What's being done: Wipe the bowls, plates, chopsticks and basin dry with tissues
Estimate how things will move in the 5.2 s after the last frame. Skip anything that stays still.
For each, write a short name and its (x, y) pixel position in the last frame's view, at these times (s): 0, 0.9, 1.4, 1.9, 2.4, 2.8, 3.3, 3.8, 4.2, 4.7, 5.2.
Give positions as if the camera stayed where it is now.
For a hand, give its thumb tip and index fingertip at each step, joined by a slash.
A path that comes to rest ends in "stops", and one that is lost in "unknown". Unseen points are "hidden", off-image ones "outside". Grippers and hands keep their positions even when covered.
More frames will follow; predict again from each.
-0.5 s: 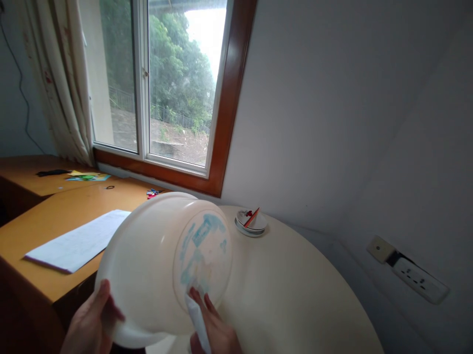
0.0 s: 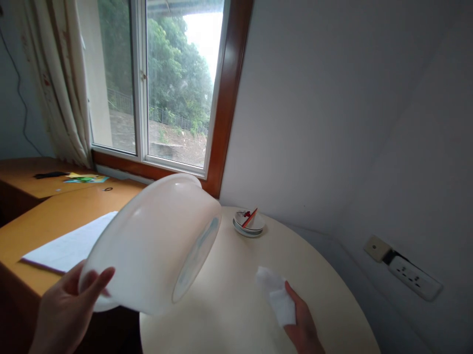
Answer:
translucent white plastic basin: (154, 244) (192, 255) (191, 244) (189, 244) (192, 228) (196, 223) stops
left hand: (117, 271)/(96, 286) (179, 293)/(173, 299) (166, 270)/(175, 260) (174, 274)/(160, 255) (180, 248)/(169, 241) (184, 238)/(174, 232) (185, 235)/(177, 229) (177, 248)/(170, 236) (207, 268)/(210, 262) (212, 278)/(217, 269) (211, 278)/(216, 269)
right hand: (281, 280)/(274, 280) (284, 288)/(274, 292) (283, 288)/(273, 292) (282, 289)/(274, 292) (283, 287)/(274, 291) (283, 289)/(275, 295) (284, 289)/(275, 292) (285, 300)/(285, 290) (286, 292)/(284, 288) (283, 286)/(277, 288) (278, 280)/(271, 282)

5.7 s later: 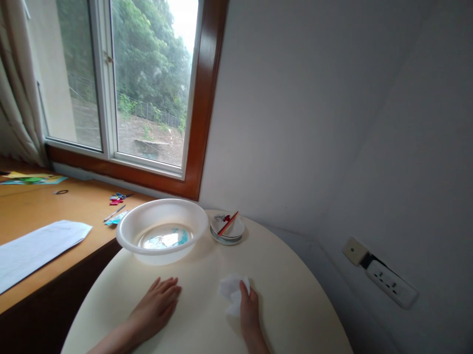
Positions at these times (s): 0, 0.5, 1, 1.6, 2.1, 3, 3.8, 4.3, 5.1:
white tissue: (233, 292) (245, 290) (244, 291) (245, 290) (251, 288) (265, 287) stops
bunch of red and wooden chopsticks: (228, 223) (228, 223) (228, 223) (228, 223) (228, 223) (228, 223) (228, 223) (211, 288) (210, 278)
white bowl with red flower pattern: (227, 227) (227, 227) (227, 227) (225, 233) (223, 248) (210, 297) (211, 305) stops
pale blue-grey plate: (227, 239) (227, 239) (227, 239) (226, 246) (223, 263) (211, 324) (211, 333) stops
left hand: (175, 301)/(183, 291) (215, 265)/(214, 249) (221, 254)/(222, 240) (220, 259)/(219, 245) (211, 282)/(212, 266) (172, 352)/(187, 310) (162, 301)/(167, 299) (216, 308)/(214, 284) (209, 290)/(213, 294)
right hand: (240, 280)/(237, 285) (253, 277)/(248, 282) (252, 276)/(245, 281) (253, 276)/(247, 279) (263, 278)/(256, 279) (277, 284)/(271, 282) (274, 283)/(269, 280) (273, 282)/(266, 280) (272, 282)/(265, 282)

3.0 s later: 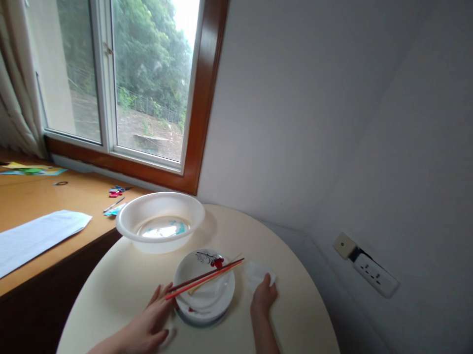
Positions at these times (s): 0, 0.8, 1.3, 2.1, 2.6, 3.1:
bunch of red and wooden chopsticks: (205, 278) (205, 278) (206, 277) (206, 267) (192, 256) (189, 257)
left hand: (168, 330)/(183, 294) (159, 282)/(164, 281) (210, 292)/(209, 271) (204, 276)/(207, 279) (210, 249)/(199, 264) (206, 249)/(191, 268)

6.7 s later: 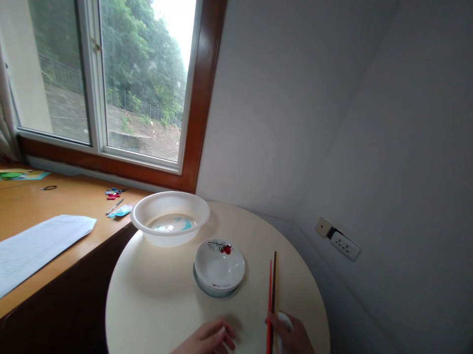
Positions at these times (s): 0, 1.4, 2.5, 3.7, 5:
white tissue: hidden (287, 307) (297, 326) (299, 330) (305, 339)
left hand: (226, 329)/(233, 338) (210, 319)/(207, 328) (211, 321)/(208, 331) (211, 322)/(208, 332) (208, 268)/(204, 271)

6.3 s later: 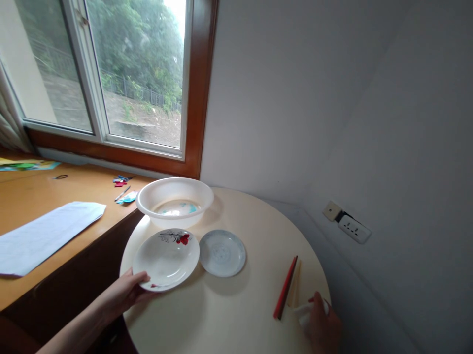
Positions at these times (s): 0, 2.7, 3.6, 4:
white tissue: (305, 315) (307, 308) (250, 297) (230, 279)
left hand: (154, 280)/(155, 265) (159, 266)/(159, 266) (156, 264)/(164, 262) (153, 294)/(162, 285)
right hand: (316, 293)/(309, 304) (323, 294)/(313, 299) (243, 276)/(241, 268) (225, 281)/(224, 280)

